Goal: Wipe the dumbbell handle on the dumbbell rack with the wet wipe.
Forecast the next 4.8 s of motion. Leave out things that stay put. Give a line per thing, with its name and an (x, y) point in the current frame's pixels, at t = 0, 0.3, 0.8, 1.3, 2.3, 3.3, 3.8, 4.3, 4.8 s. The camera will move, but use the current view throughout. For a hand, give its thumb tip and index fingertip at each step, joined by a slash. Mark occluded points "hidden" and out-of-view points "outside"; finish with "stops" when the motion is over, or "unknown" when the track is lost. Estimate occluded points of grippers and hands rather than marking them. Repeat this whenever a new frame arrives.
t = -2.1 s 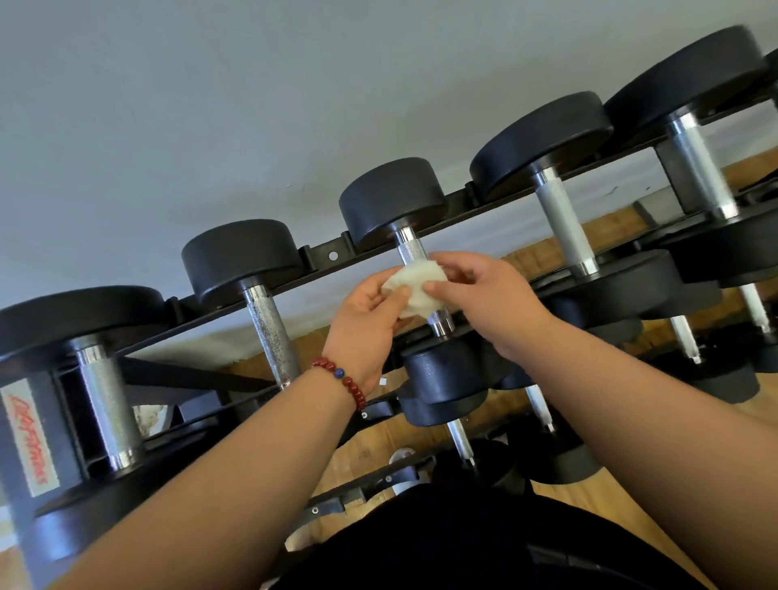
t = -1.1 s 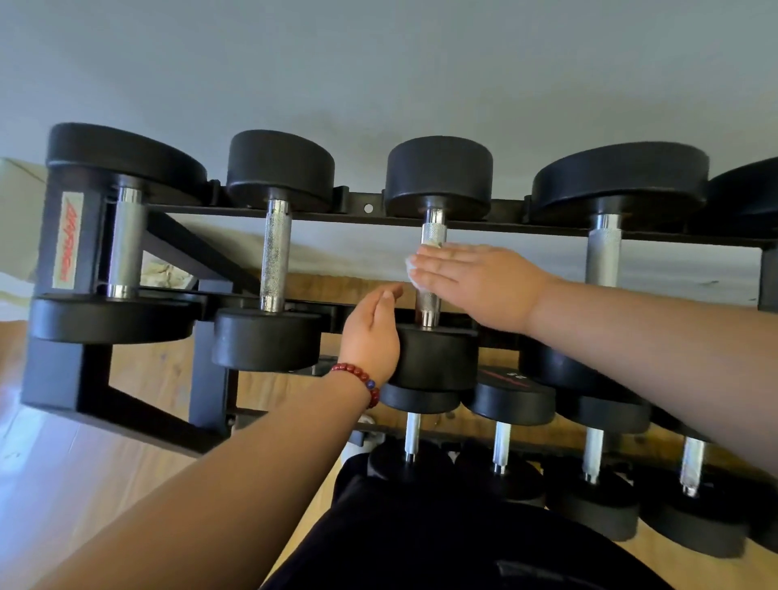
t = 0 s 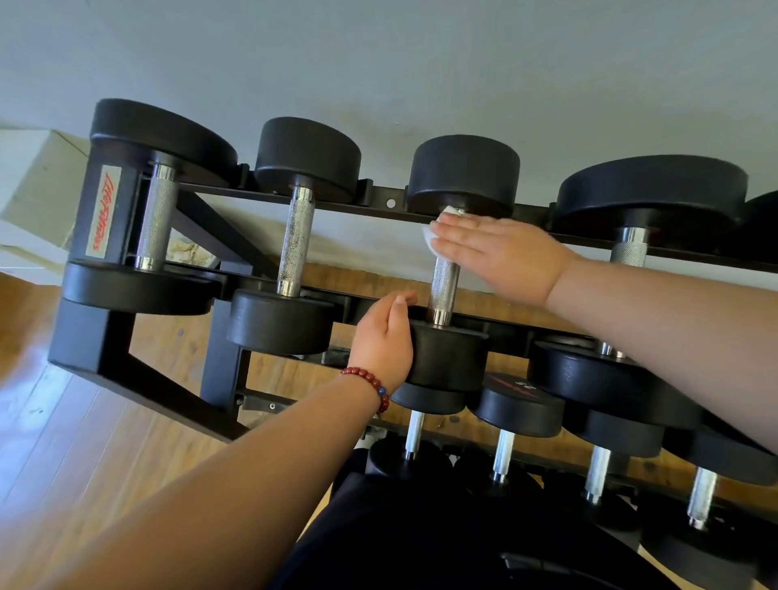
white wet wipe: (436, 231) (434, 229) (431, 285) (435, 231) (454, 259) (464, 302) (463, 296) (474, 272) (469, 273)
left hand: (396, 294)/(416, 290) (396, 296)/(415, 291) (396, 296)/(423, 294) (396, 296)/(414, 289) (404, 286)/(414, 279) (405, 288)/(421, 280) (404, 288)/(416, 278) (417, 273)/(419, 259) (416, 277)/(423, 265)
right hand: (479, 253)/(438, 239) (481, 245)/(439, 236) (469, 303)/(431, 300) (476, 249)/(435, 241) (474, 278)/(448, 244) (461, 300)/(450, 292) (463, 288)/(453, 281) (480, 262)/(475, 251) (465, 265)/(460, 258)

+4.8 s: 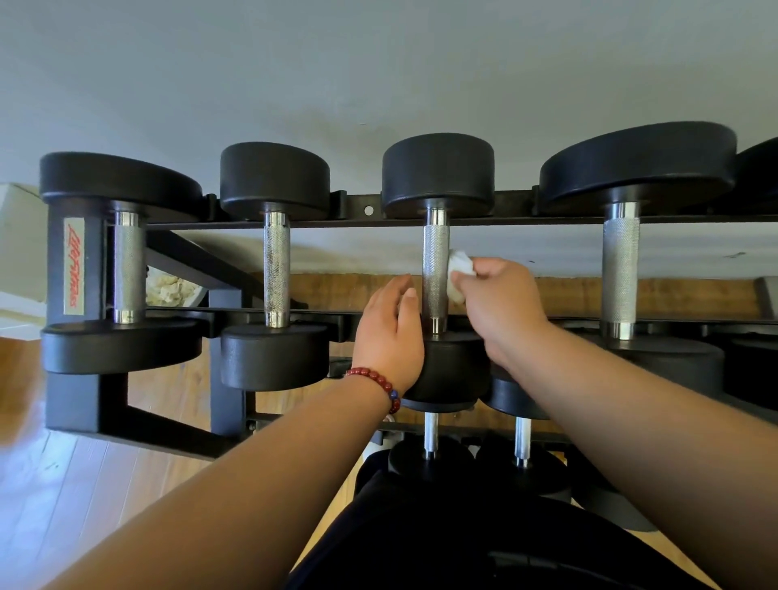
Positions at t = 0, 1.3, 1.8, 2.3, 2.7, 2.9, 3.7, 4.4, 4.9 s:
white wet wipe: (459, 275) (458, 227) (457, 242) (461, 300) (465, 302) (453, 296) (404, 293) (403, 299) (409, 298)
left hand: (406, 289)/(411, 274) (407, 288)/(409, 273) (407, 288)/(412, 273) (402, 289)/(411, 275) (407, 288)/(416, 272) (417, 277)/(415, 259) (415, 297)/(415, 289) (412, 299)/(409, 293) (414, 305)/(415, 300)
right hand: (454, 268)/(449, 260) (456, 221)/(463, 214) (451, 242)/(453, 233) (452, 298)/(448, 288) (465, 297)/(455, 287) (457, 294)/(449, 277) (441, 313)/(441, 292) (447, 317)/(455, 298) (448, 317)/(458, 296)

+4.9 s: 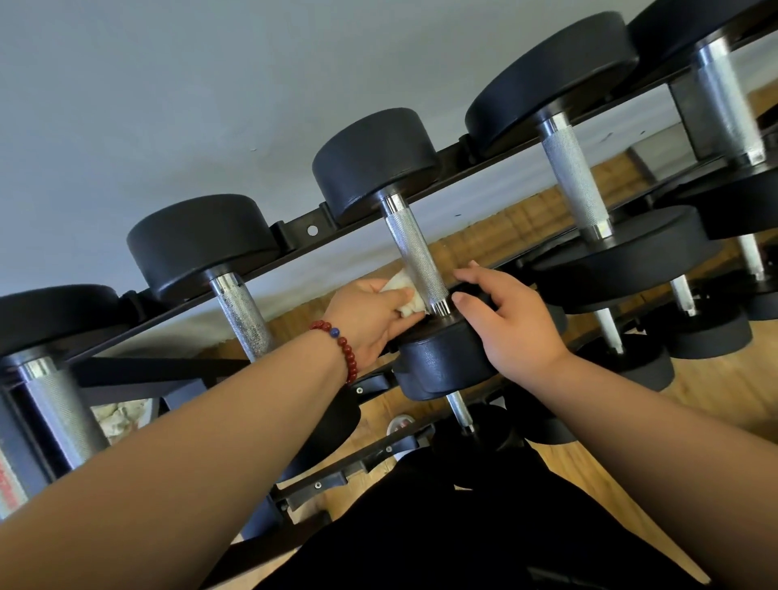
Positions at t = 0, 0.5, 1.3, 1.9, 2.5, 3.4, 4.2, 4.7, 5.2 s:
white wet wipe: (405, 292) (399, 294) (374, 234) (383, 256) (386, 253) (392, 213) (413, 241) (405, 223) (428, 262)
left hand: (413, 296)/(412, 291) (404, 292)/(404, 285) (379, 234)/(379, 229) (384, 252)/(388, 247) (379, 252)/(383, 239) (390, 291)/(408, 271) (400, 295)/(412, 277) (406, 304)/(407, 282) (416, 313)/(409, 293)
right hand: (455, 291)/(450, 267) (441, 304)/(445, 267) (415, 299)/(423, 248) (417, 297)/(415, 258) (428, 263)/(429, 232) (425, 238)/(397, 212) (467, 271)/(423, 252) (436, 236)/(389, 211) (459, 269)/(406, 260)

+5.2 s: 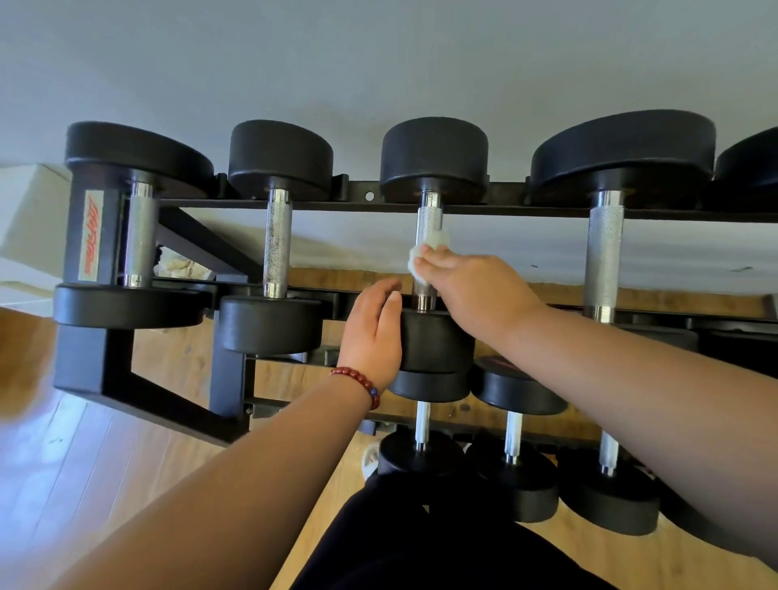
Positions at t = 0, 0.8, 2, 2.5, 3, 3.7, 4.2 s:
white wet wipe: (424, 258) (474, 286) (620, 240) (602, 224) (607, 212) (605, 241) (611, 240)
left hand: (391, 291)/(400, 276) (396, 315)/(409, 292) (585, 289)/(577, 260) (583, 288)/(575, 258) (582, 287)/(572, 261) (578, 287)/(565, 262) (586, 288)/(567, 259)
right hand: (446, 276)/(409, 247) (503, 348)/(477, 296) (639, 275)/(592, 239) (640, 276)/(607, 246) (633, 269)/(592, 244) (620, 292)/(579, 274) (618, 260)/(584, 244)

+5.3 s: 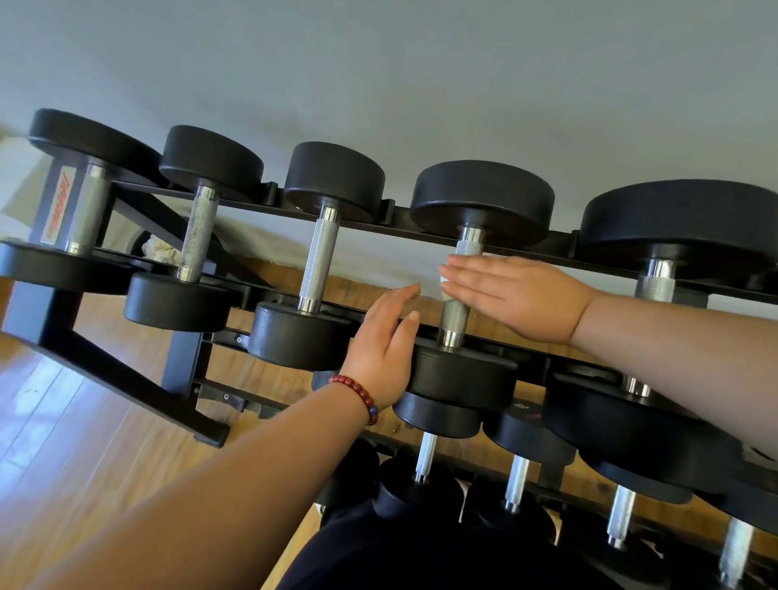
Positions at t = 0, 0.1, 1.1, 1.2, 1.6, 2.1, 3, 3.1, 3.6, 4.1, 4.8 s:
white wet wipe: (447, 280) (455, 254) (440, 312) (440, 316) (445, 297) (447, 289) (484, 273) (485, 268) (482, 274) (483, 273) (478, 324)
left hand: (413, 311)/(419, 284) (411, 312)/(419, 284) (412, 314)/(420, 286) (412, 313)/(421, 286) (412, 312)/(420, 285) (413, 313)/(422, 286) (423, 296)/(433, 276) stops
right hand: (483, 291)/(448, 279) (488, 268)/(455, 253) (470, 318)/(440, 319) (474, 321)/(442, 325) (476, 302)/(441, 304) (488, 300)/(447, 295) (481, 268)/(484, 249) (483, 260)/(487, 244) (478, 267)/(483, 250) (478, 265)/(482, 250) (467, 316)/(471, 298)

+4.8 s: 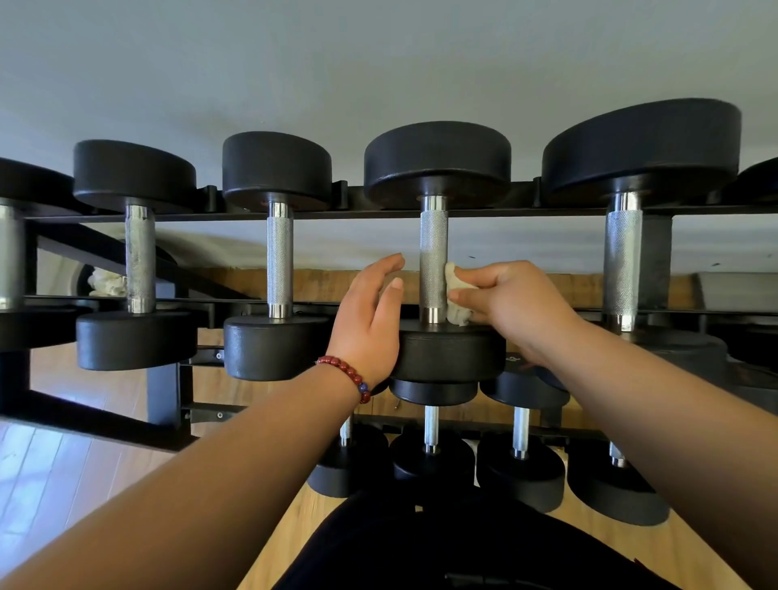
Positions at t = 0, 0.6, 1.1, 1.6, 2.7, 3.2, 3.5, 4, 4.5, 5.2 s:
white wet wipe: (457, 294) (458, 298) (457, 301) (459, 303) (405, 291) (409, 287) (393, 293) (412, 294) stops
left hand: (392, 279)/(403, 256) (394, 280)/(405, 255) (394, 281)/(404, 256) (397, 284)/(406, 259) (407, 284)/(420, 285) (412, 282)/(426, 286) (396, 284)/(403, 288) (414, 294)/(430, 296) (409, 300)/(426, 297) (411, 290)/(428, 287)
right hand: (445, 289)/(445, 269) (449, 297)/(453, 271) (447, 296)/(451, 275) (453, 298)/(452, 278) (426, 307)/(432, 290) (430, 308)/(440, 289) (430, 310)/(440, 288) (428, 310)/(436, 293) (430, 311)/(438, 293) (398, 312)/(431, 269)

